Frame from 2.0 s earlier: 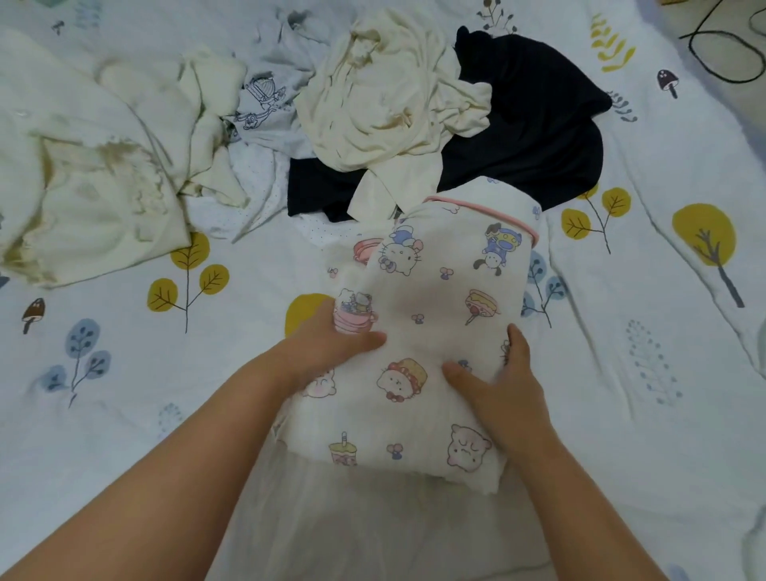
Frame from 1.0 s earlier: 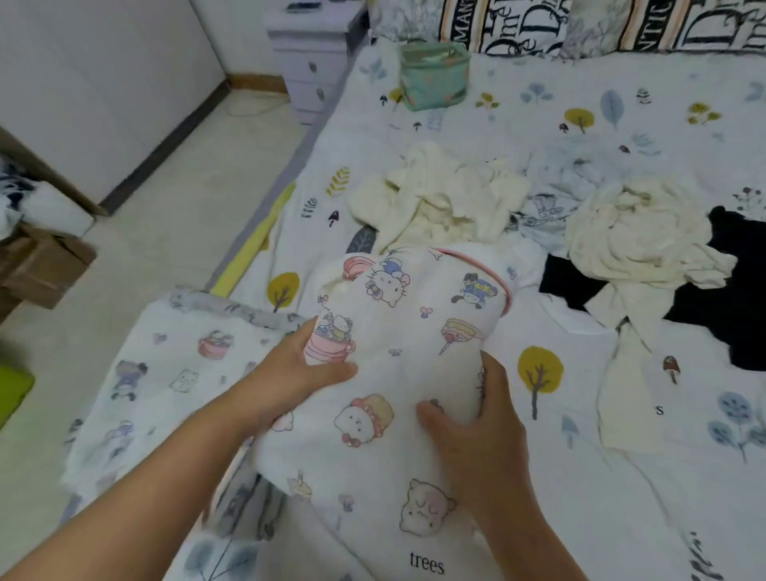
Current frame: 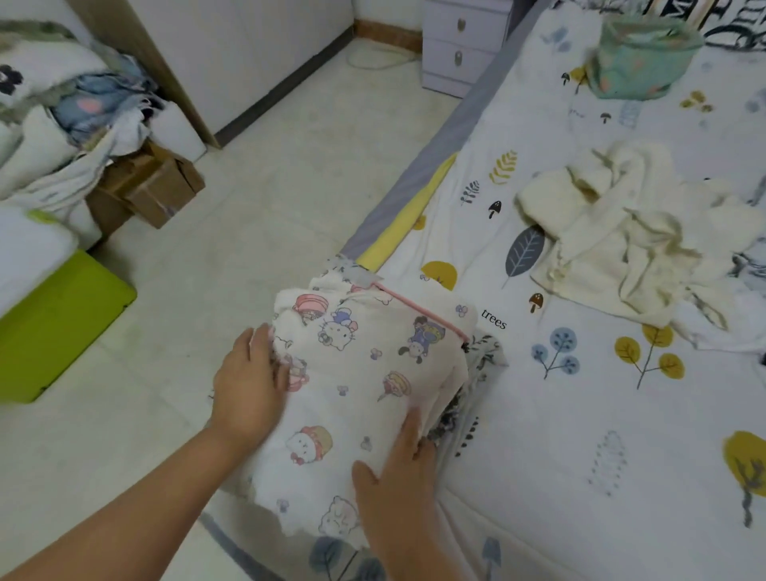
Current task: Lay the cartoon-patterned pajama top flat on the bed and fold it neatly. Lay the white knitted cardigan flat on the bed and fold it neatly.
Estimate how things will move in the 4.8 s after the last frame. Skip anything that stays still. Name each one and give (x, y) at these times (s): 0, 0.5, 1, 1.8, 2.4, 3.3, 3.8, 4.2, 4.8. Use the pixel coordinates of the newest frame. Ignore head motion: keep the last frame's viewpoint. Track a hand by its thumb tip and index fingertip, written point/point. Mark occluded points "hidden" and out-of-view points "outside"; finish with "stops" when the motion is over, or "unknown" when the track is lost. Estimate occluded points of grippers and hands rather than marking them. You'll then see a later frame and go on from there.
cartoon-patterned pajama top: (353, 405) (350, 403) (421, 321) stops
white knitted cardigan: (622, 237) (622, 237) (622, 237) (622, 237) (622, 237) outside hidden hidden hidden
left hand: (280, 360)/(270, 335) (319, 406)/(313, 349) (392, 388)/(419, 375) outside (618, 290)/(622, 252) outside unknown
right hand: (362, 448)/(417, 392) (332, 456)/(368, 423) (475, 456)/(457, 429) outside outside outside unknown

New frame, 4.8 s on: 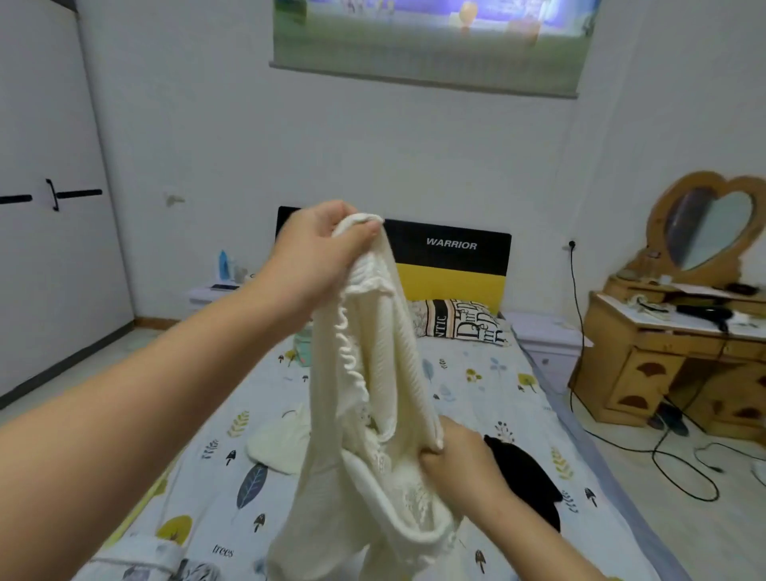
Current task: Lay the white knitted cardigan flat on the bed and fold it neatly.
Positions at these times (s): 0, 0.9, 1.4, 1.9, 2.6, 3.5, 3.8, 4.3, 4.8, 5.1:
white knitted cardigan: (365, 437) (399, 570) outside outside outside outside outside outside outside outside
left hand: (382, 220)/(373, 240) (345, 410)/(327, 411) (460, 470)/(426, 466) (648, 462)/(600, 464) (589, 559)/(581, 563) (536, 542)/(527, 515) outside outside outside (532, 574)/(540, 577)
right hand: (424, 447)/(418, 440) (547, 510)/(567, 536) (698, 576)/outside outside outside outside outside outside outside outside

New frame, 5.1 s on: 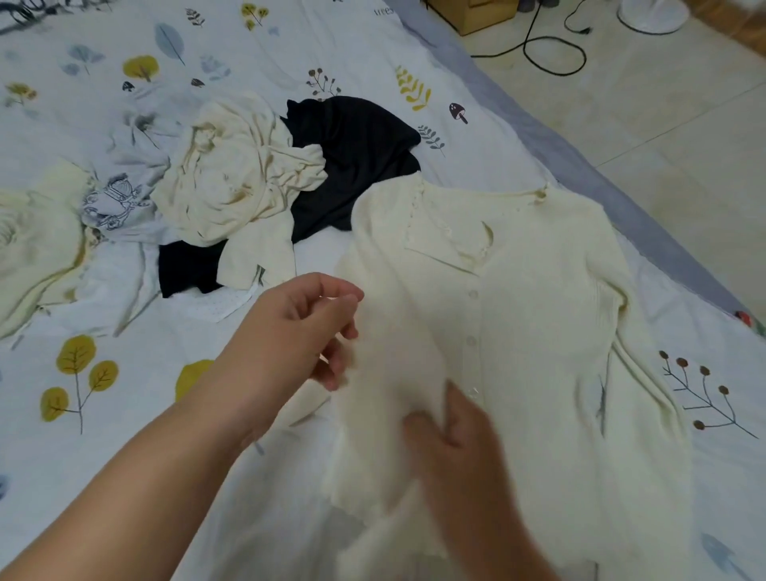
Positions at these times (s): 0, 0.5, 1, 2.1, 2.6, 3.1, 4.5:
white knitted cardigan: (479, 371) (480, 366) (474, 358) (477, 353) (479, 357) (466, 364) (454, 358)
left hand: (348, 303)/(365, 301) (360, 295)/(354, 293) (325, 268)/(331, 244) (470, 331)/(453, 287) (522, 402)/(523, 380) (460, 360)/(452, 354) (410, 358)/(423, 359)
right hand: (415, 425)/(384, 407) (541, 438)/(529, 391) (533, 403)/(531, 370) (528, 404)/(524, 387) (688, 410)/(698, 418) (533, 396)/(539, 346) (562, 300)/(552, 299)

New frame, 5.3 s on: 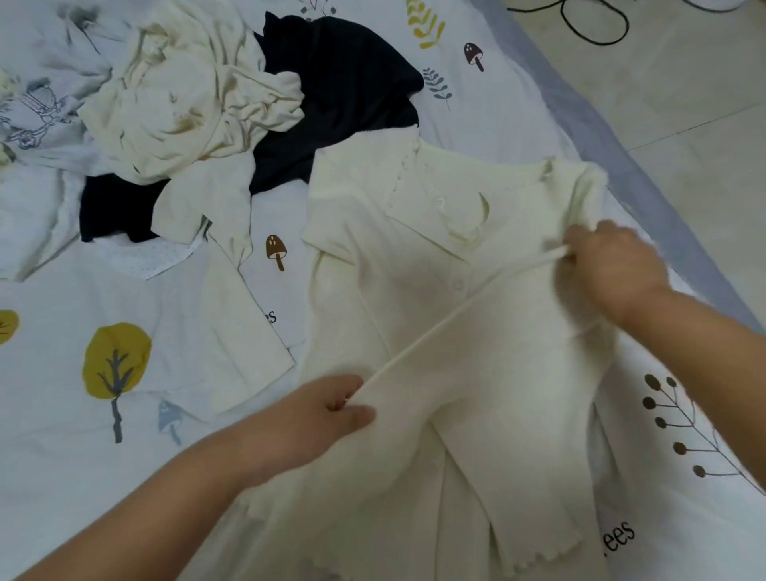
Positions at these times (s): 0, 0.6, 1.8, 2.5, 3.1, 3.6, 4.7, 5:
white knitted cardigan: (455, 347) (445, 348) (445, 348) (445, 341) (453, 262) (462, 252) (440, 388) (452, 367)
left hand: (377, 404)/(372, 422) (364, 424)/(372, 370) (342, 561)/(352, 440) (315, 422)/(359, 431) (356, 169)/(343, 130) (351, 195)/(337, 212) (320, 305)/(292, 300) (302, 251)/(304, 274)
right hand: (578, 254)/(576, 240) (484, 312)/(507, 266) outside/(483, 464) (567, 496)/(499, 463) (571, 211)/(595, 161) (599, 277)/(606, 295) (570, 360)/(596, 369) (625, 317)/(637, 349)

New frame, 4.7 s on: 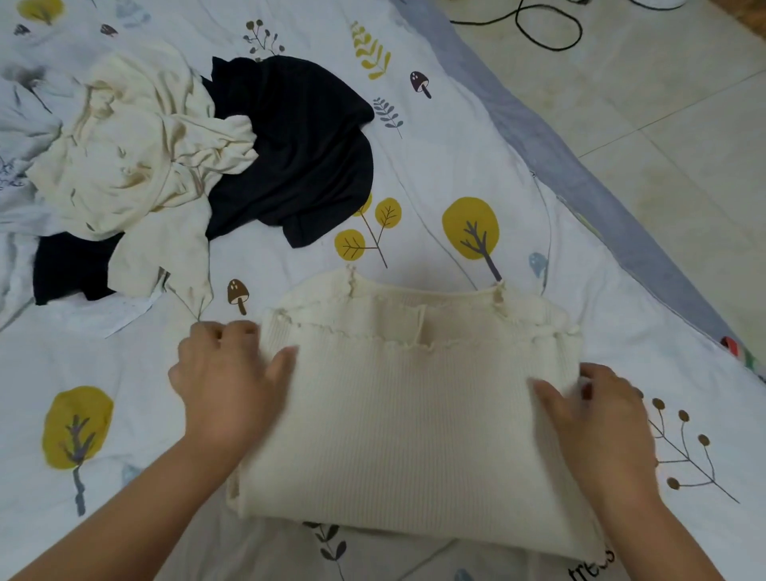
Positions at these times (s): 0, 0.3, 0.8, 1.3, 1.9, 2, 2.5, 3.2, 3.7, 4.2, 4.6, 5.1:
white knitted cardigan: (413, 419) (420, 399) (416, 401) (416, 401) (420, 396) (419, 400) (344, 393) (335, 373) (333, 385) (227, 454) outside hidden
left hand: (282, 350)/(254, 347) (257, 298)/(262, 320) (378, 392)/(368, 350) (384, 457)/(375, 411) (363, 487)/(371, 450) (367, 480)/(379, 432) (293, 361)/(309, 368) (297, 417)/(258, 361) (292, 433)/(265, 375) outside/(40, 496) unknown
right hand: (535, 382)/(562, 389) (583, 335)/(596, 368) (440, 383)/(454, 350) (427, 456)/(438, 416) (539, 465)/(568, 447) (526, 470)/(551, 446) (242, 501)/(248, 420) (312, 436)/(368, 387) (306, 420)/(379, 361) outside/(189, 467) unknown

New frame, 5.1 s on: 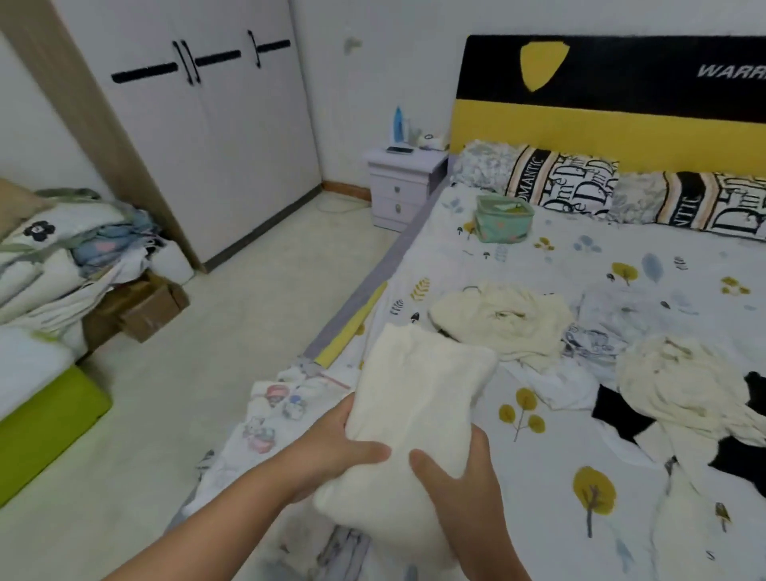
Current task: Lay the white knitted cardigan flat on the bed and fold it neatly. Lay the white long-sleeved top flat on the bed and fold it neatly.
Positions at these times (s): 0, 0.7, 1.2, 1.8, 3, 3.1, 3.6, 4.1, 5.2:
white knitted cardigan: (409, 437) (299, 443) (308, 434) (308, 434) (308, 434) hidden hidden hidden hidden
white long-sleeved top: (682, 389) (682, 389) (682, 389) (682, 389) (682, 389) (682, 389) (682, 389) (674, 388) outside
left hand: (397, 452)/(388, 393) (249, 426)/(251, 426) (263, 427)/(271, 400) (282, 433)/(288, 409) (588, 499)/(576, 480) (614, 498)/(602, 480) (641, 437)/(640, 425) (633, 423)/(655, 407) outside
right hand: (411, 448)/(448, 419) (277, 453)/(329, 435) (260, 454)/(308, 419) (271, 480)/(304, 452) (707, 559)/(688, 538) (735, 553)/(716, 533) (736, 463)/(728, 450) (697, 437)/(688, 415) outside

